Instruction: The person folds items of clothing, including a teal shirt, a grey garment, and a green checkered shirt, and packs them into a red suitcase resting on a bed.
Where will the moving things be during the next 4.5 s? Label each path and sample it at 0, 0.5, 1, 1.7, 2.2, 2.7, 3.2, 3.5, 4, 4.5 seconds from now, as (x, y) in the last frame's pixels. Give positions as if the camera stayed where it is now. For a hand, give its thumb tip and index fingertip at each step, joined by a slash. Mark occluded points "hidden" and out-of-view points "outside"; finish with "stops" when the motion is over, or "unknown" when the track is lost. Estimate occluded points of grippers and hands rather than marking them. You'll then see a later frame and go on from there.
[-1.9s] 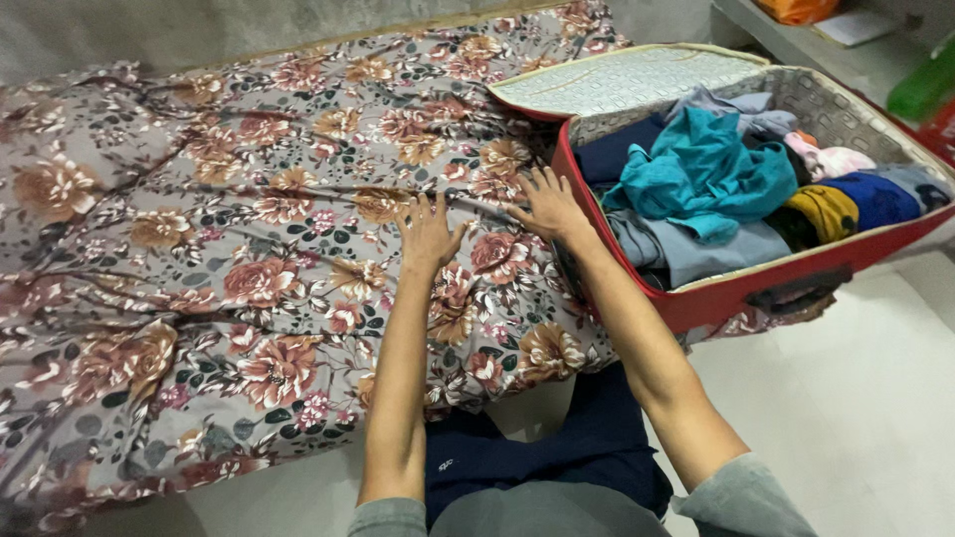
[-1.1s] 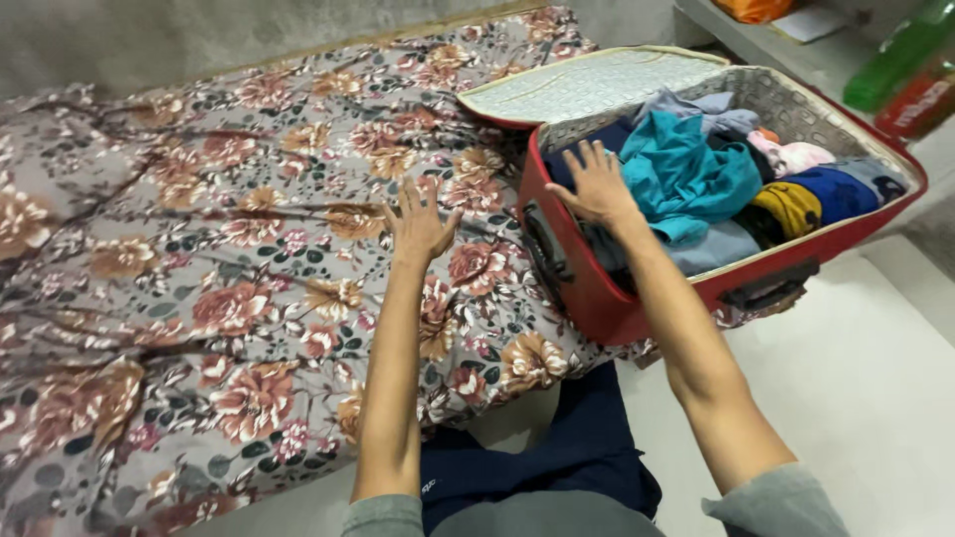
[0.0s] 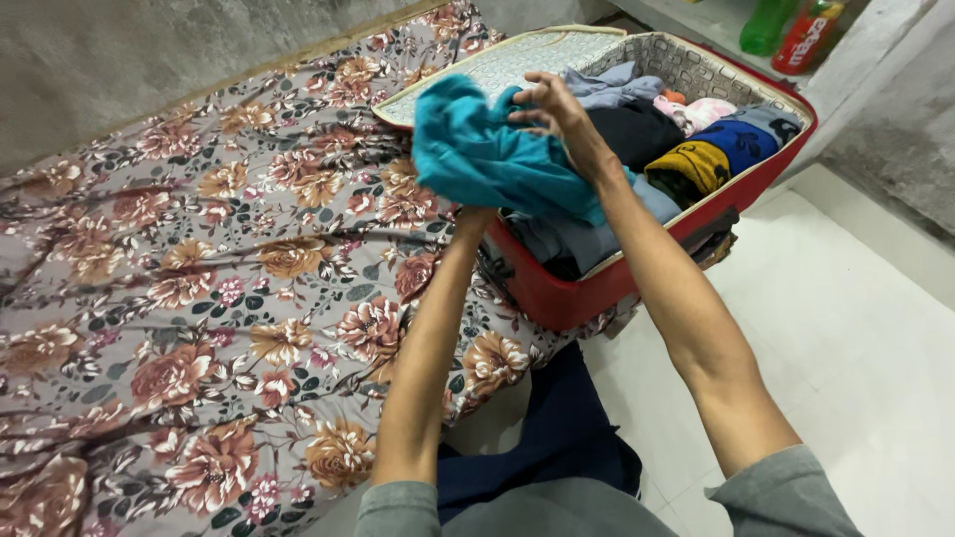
teal shirt: (489, 152) (432, 167) (368, 196) (338, 240) (362, 258) (321, 254) (364, 269) (319, 245) (344, 236) (277, 240)
left hand: (490, 146)/(483, 136) (420, 133)/(425, 125) (300, 189)/(308, 181) (233, 273)/(216, 258) (245, 279)/(253, 271) (249, 173)/(259, 162) (352, 274)/(340, 226) (263, 203)/(277, 200) (307, 243)/(294, 220) (221, 204)/(216, 185)
right hand: (543, 91)/(528, 75) (495, 108)/(494, 87) (512, 59)/(508, 69) (434, 108)/(431, 96) (454, 160)/(446, 148) (374, 259)/(358, 218) (358, 187)/(348, 189) (337, 238)/(348, 161) (379, 168)/(363, 161) (352, 226)/(333, 173)

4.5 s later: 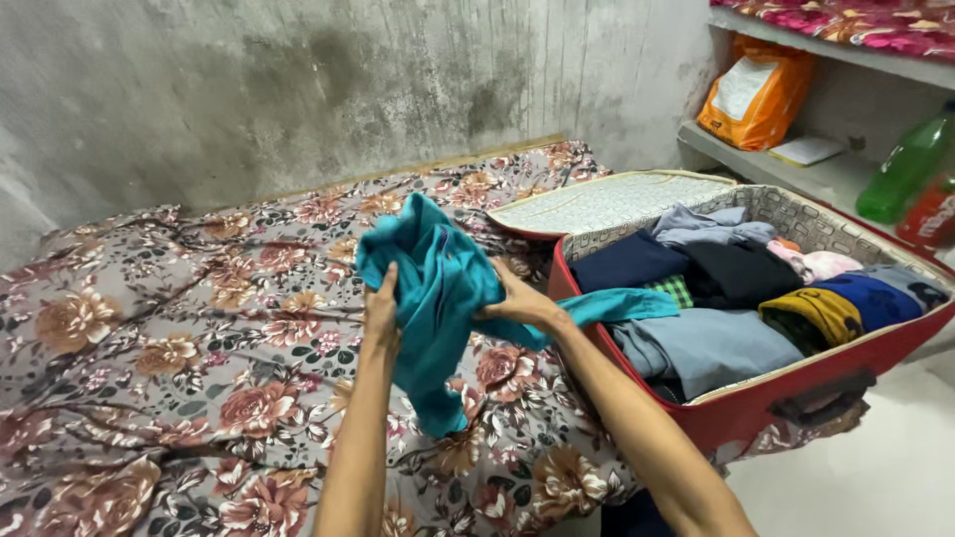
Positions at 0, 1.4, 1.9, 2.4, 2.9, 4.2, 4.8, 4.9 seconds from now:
teal shirt: (437, 298) (424, 319) (431, 301) (444, 290) (440, 331) (471, 342) (477, 318) (471, 322)
left hand: (394, 265)/(390, 251) (364, 289)/(395, 272) (408, 322)/(438, 321) (425, 312)/(415, 302) (356, 316)/(359, 325) (403, 333)/(376, 325) (439, 300)/(437, 281) (431, 286)/(429, 268)
right hand: (483, 305)/(478, 259) (449, 349)/(460, 290) (467, 281)/(451, 278) (478, 290)/(451, 303) (520, 272)/(508, 276) (505, 307)/(498, 303) (502, 303)/(505, 254) (498, 314)/(506, 271)

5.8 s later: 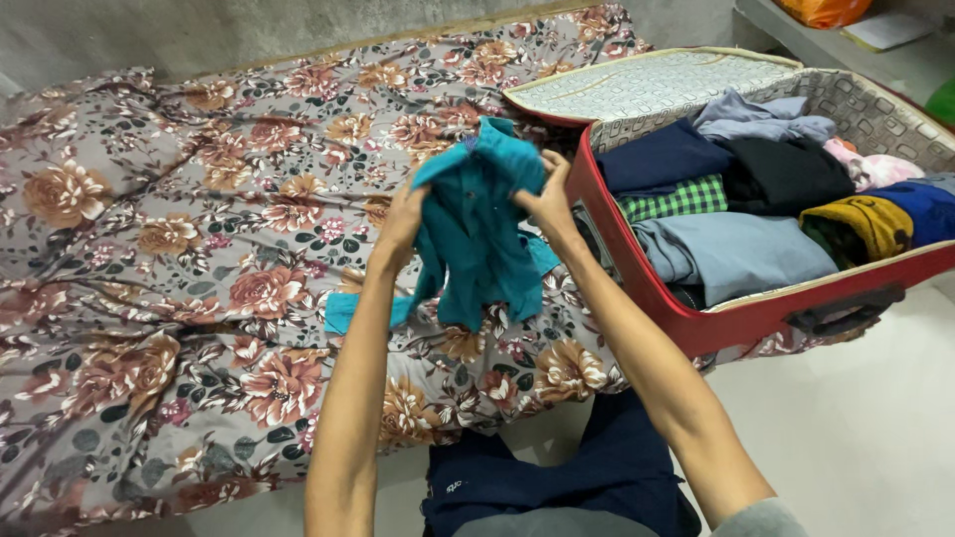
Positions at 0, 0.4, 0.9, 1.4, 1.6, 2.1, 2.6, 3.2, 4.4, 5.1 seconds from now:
teal shirt: (477, 227) (470, 236) (503, 253) (461, 210) (468, 203) (477, 237) (465, 193) (461, 193) (470, 238) (354, 233)
left hand: (431, 183)/(430, 163) (454, 182)/(407, 136) (482, 249)/(471, 226) (399, 188)/(422, 188) (387, 199)/(398, 211) (438, 209)/(435, 199) (425, 182)/(423, 156) (438, 225)/(492, 227) (446, 239)/(457, 235) (333, 237)/(330, 224)
right hand: (514, 190)/(545, 152) (502, 208)/(499, 196) (517, 178)/(503, 192) (497, 218)/(499, 200) (534, 188)/(526, 201) (520, 175)/(509, 167) (490, 235)/(500, 222) (529, 162)/(490, 209) (492, 203)/(472, 200) (379, 200)/(365, 195)

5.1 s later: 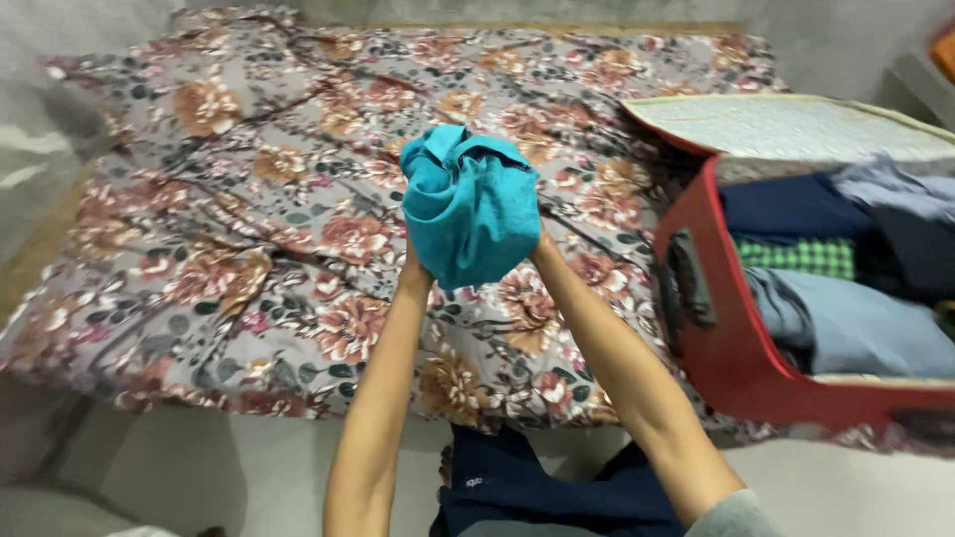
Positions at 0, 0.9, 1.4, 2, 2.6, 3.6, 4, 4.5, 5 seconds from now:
teal shirt: (470, 209) (368, 305) stops
grey trousers: (843, 328) (843, 328) (843, 328) (843, 328) (807, 336) (850, 229) (756, 206) (700, 210) (684, 201)
left hand: (446, 208)/(443, 195) (278, 290)/(235, 281) (387, 215)/(354, 198) (679, 194)/(652, 152) (824, 349)/(845, 296) (876, 163)/(883, 154) (787, 159)/(787, 148) (745, 199)/(718, 143) (684, 189)/(689, 146)
right hand: (498, 184)/(483, 177) (417, 224)/(428, 212) (567, 171)/(577, 167) (786, 207)/(810, 195) (843, 335)/(861, 302) outside (842, 175)/(831, 177) (754, 177)/(765, 174) (746, 167)/(750, 156)

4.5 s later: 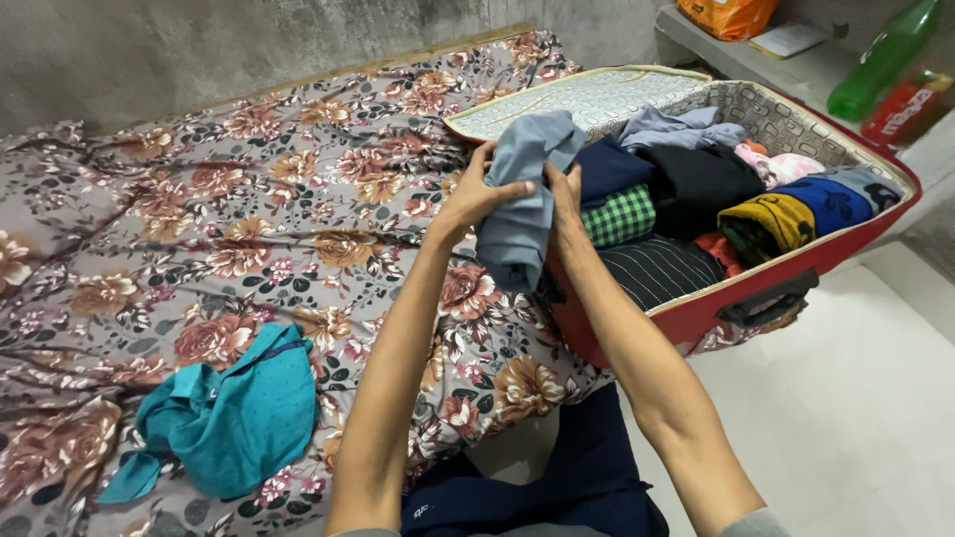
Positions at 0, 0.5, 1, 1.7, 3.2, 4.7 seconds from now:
grey trousers: (524, 198) (504, 195) (470, 201) (453, 231) (601, 172) (501, 215)
left hand: (528, 189)/(496, 145) (487, 192)/(477, 154) (428, 186)/(431, 163) (398, 177)/(408, 174) (554, 149)/(549, 140) (457, 126)/(448, 102)
right hand: (545, 160)/(557, 153) (524, 159)/(531, 145) (489, 175)/(510, 160) (458, 233)/(466, 221) (635, 183)/(625, 178) (522, 166)/(516, 157)

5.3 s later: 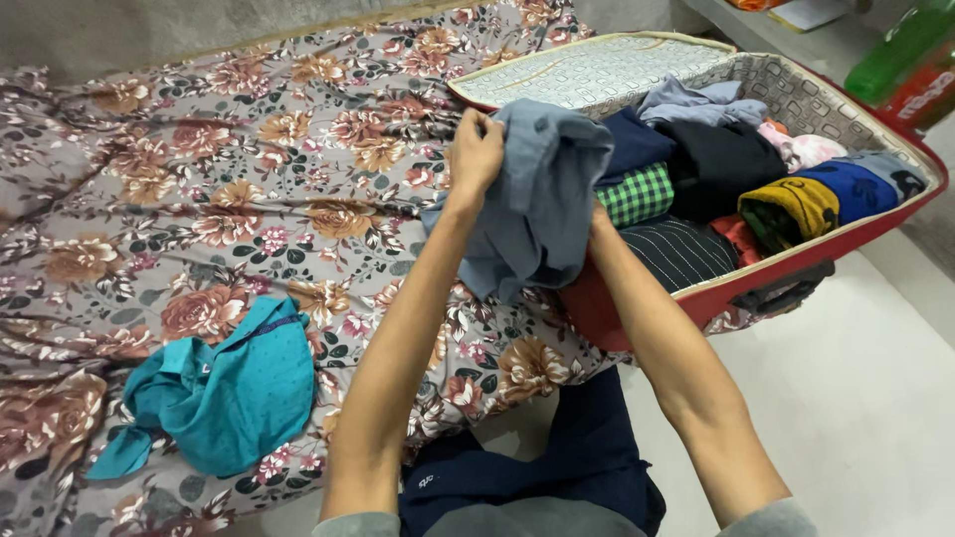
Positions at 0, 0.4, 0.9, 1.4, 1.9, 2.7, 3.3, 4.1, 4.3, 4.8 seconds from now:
grey trousers: (530, 194) (499, 202) (515, 195) (502, 190) (509, 203) (481, 212) (467, 182) (463, 182) (476, 169) (458, 211)
left hand: (501, 116)/(489, 127) (430, 87)/(428, 94) (483, 215)/(462, 113) (435, 151)/(429, 126) (471, 208)/(471, 194) (393, 104)/(423, 76) (431, 165)/(452, 158) (366, 138)/(379, 129) (424, 158)/(372, 137) (403, 153)/(413, 131)
right hand: (551, 158)/(533, 149) (545, 134)/(535, 116) (544, 92)/(526, 121) (549, 129)/(548, 86) (552, 109)/(545, 121) (488, 170)/(485, 174) (538, 97)/(509, 98) (517, 108)/(514, 114) (516, 87)/(508, 75) (471, 166)/(464, 134)

